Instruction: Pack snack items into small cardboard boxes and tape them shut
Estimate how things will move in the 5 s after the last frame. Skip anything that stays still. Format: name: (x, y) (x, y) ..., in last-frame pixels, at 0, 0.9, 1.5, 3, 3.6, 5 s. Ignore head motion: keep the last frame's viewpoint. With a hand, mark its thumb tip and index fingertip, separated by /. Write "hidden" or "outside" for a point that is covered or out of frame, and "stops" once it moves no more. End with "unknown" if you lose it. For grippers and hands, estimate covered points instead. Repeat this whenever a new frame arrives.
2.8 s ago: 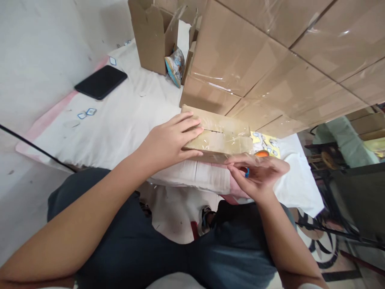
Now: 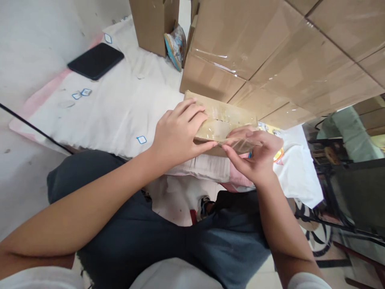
strip of clear tape: (232, 142) (236, 135) (236, 133) (220, 122) hidden hidden
left hand: (214, 141)/(211, 121) (216, 143)/(212, 122) (217, 144)/(211, 123) (213, 142)/(210, 121) (214, 142)/(234, 133) (205, 136)/(213, 135)
right hand: (224, 149)/(232, 145) (234, 144)/(251, 131) (235, 142)/(251, 126) (219, 106)/(227, 100) (309, 152)/(304, 152) (246, 144)/(246, 141)

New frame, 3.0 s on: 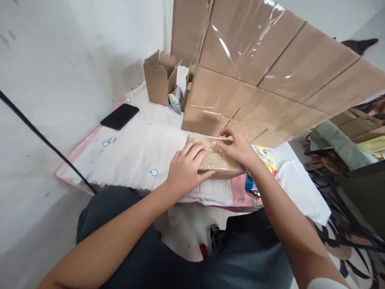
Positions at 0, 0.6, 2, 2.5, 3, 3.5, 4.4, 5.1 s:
small taped cardboard box: (215, 157) (212, 156) (204, 154) (204, 152) (204, 153) (205, 152) (199, 155) (199, 155)
small white label sticker: hidden hidden (229, 166) (226, 168) (229, 169) (226, 166) (211, 177) hidden
left hand: (213, 170)/(208, 153) (213, 169)/(227, 161) (205, 165)/(212, 164) (203, 163)/(211, 162) (204, 164)/(210, 162) (204, 164)/(210, 162) (225, 181)/(231, 166) (219, 179)/(228, 168)
right hand: (213, 142)/(218, 136) (296, 167)/(293, 167) (239, 168)/(239, 164) (236, 167)/(236, 163) (239, 165)/(235, 169) (235, 166)/(233, 167) (222, 175)/(223, 165) (221, 174)/(226, 169)

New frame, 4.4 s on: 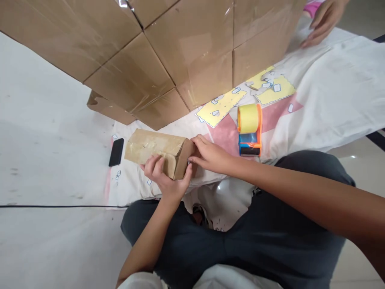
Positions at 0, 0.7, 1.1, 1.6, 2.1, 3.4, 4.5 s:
small taped cardboard box: (159, 153) (161, 153) (160, 150) (152, 118) outside (340, 8) (340, 8)
small cardboard box with tabbed flaps: (109, 109) (109, 109) (109, 109) (109, 109) (109, 109) (109, 109) (98, 132)
small white label sticker: (190, 162) hidden hidden hidden hidden (351, 19) (351, 19)
left hand: (191, 165)/(166, 157) (186, 165)/(167, 159) (187, 161)/(168, 155) (196, 143)/(149, 132) outside (211, 99)/(213, 105) (132, 154)/(134, 158)
right hand: (190, 159)/(189, 146) (190, 158)/(194, 149) (189, 162)/(194, 146) (195, 141)/(207, 124) outside (380, 34)/(368, 45) (103, 119)/(105, 121)

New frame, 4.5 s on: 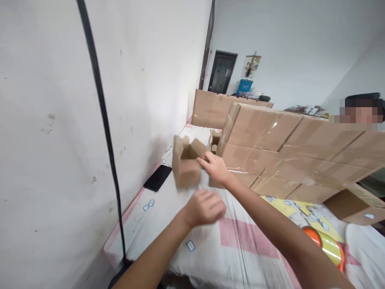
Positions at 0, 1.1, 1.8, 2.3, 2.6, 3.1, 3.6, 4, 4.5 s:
small cardboard box with tabbed flaps: (188, 163) (268, 232) (303, 250) (281, 243) (288, 257) (285, 254) (279, 251) (268, 243) (268, 243)
orange and blue tape dispenser: (325, 250) (325, 250) (325, 250) (325, 250) (325, 250) (325, 250) outside outside outside
right hand: (205, 160)/(198, 160) (328, 248)/(325, 242) (349, 264)/(351, 251) (322, 251)/(320, 228) (342, 257)/(324, 249) (368, 254)/(364, 247) unknown

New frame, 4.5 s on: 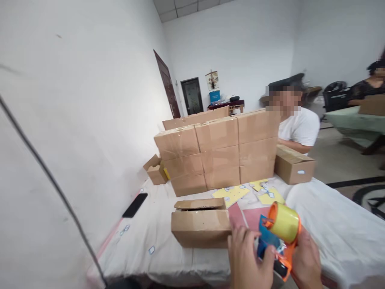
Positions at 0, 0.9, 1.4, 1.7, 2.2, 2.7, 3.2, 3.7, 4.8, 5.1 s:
small cardboard box with tabbed flaps: (200, 224) (200, 224) (200, 224) (200, 224) (200, 224) (200, 224) (205, 221) (204, 219) stops
orange and blue tape dispenser: (279, 237) (262, 232) (285, 236) (272, 228) (269, 221) stops
strip of clear tape: hidden (254, 265) (244, 258) (238, 253) (228, 246) (221, 245) (240, 238) (194, 213) (178, 219) (178, 223)
left hand: (266, 241)/(260, 231) (253, 268)/(254, 286) unknown
right hand: (296, 226)/(279, 221) (281, 212)/(268, 215) (308, 220)/(292, 233) (271, 204)/(269, 209) (229, 273)/(229, 239) (224, 245)/(225, 246) (245, 238)/(244, 237) (193, 214)/(202, 207) (176, 227)/(182, 212) (176, 234)/(181, 221)

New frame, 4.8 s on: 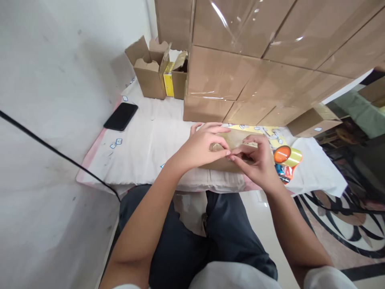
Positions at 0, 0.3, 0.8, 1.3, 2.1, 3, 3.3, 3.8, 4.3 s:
strip of clear tape: (232, 151) (227, 154) (226, 156) (228, 155) (229, 154) (232, 152) (234, 148) (223, 140) (225, 139)
left hand: (228, 150)/(227, 153) (215, 151)/(217, 145) (211, 162)/(216, 147) (218, 157)/(216, 147) (217, 157)/(215, 149) (226, 157)/(217, 145) (226, 157)/(219, 145) (227, 158)/(216, 131) (221, 158)/(222, 142)
right hand: (230, 159)/(244, 144) (227, 165)/(239, 154) (225, 164)/(229, 158) (224, 161)/(228, 155) (233, 161)/(239, 155) (235, 160)/(240, 150) (236, 148)/(239, 147) (226, 133)/(230, 136) (223, 136)/(236, 129)

